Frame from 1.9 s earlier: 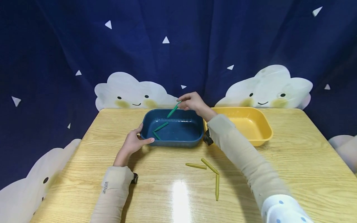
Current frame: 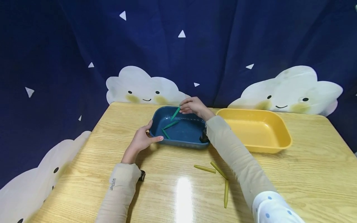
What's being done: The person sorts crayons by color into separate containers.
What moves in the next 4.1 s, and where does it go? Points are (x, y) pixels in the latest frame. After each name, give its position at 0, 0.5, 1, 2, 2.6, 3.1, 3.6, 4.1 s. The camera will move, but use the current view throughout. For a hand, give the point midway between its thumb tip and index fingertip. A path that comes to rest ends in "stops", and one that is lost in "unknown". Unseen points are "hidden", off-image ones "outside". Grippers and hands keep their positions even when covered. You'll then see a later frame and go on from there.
green crayon: (176, 113) (177, 128) (177, 131) stops
right hand: (181, 106) (180, 118) (180, 120) (181, 107) (195, 108) (211, 111) (228, 113) (253, 120)

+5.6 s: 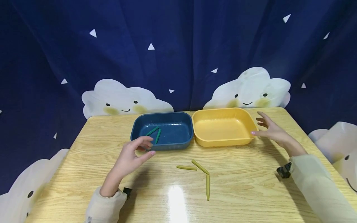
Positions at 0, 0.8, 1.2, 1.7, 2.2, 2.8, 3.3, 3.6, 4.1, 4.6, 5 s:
yellow crayon: (187, 168) (187, 168) (187, 168) (187, 168) (188, 168) (188, 164) (191, 158) (191, 152) (194, 141) (199, 130) (202, 123)
left hand: (156, 146) (173, 149) (182, 154) (186, 163) (183, 168) (187, 161) (191, 150) (192, 144) (194, 132) (200, 121) (203, 114)

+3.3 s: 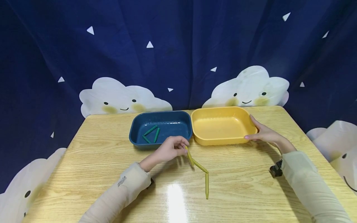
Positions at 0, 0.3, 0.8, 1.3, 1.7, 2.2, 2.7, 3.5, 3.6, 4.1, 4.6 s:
yellow crayon: (190, 157) (190, 151) (193, 140) (198, 129) (201, 122) (210, 114) (214, 110) (220, 105) (221, 106) (223, 109) (221, 124)
left hand: (190, 149) (191, 143) (193, 131) (199, 120) (202, 113) (211, 106) (216, 103) (221, 98) (221, 99) (222, 103) (220, 112)

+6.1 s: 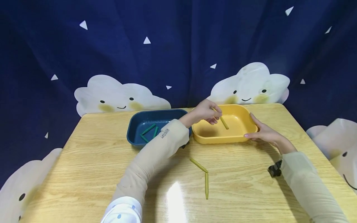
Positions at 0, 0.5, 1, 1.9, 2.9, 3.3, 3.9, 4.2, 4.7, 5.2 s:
yellow crayon: (199, 165) (199, 165) (199, 165) (199, 164) (208, 151) (211, 137) (220, 123) (222, 119) (232, 111) (239, 105)
left hand: (223, 115) (213, 130) (203, 148) (195, 164) (199, 151) (203, 139) (212, 124) (214, 119) (224, 111) (231, 105)

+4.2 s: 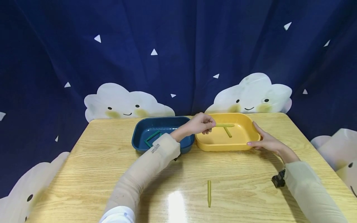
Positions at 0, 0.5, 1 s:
yellow crayon: (224, 125) (235, 118) (241, 113)
left hand: (216, 126) (227, 118) (233, 112)

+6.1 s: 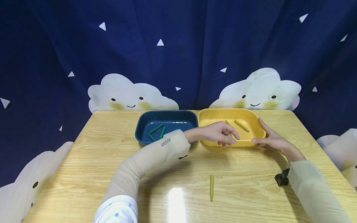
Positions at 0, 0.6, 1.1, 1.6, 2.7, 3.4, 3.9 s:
yellow crayon: (211, 188) (211, 188) (211, 188) (211, 188) (211, 188) (215, 182) (223, 161)
left hand: (238, 141) (224, 164) (214, 172) (211, 171) (214, 178) (212, 172) (218, 153)

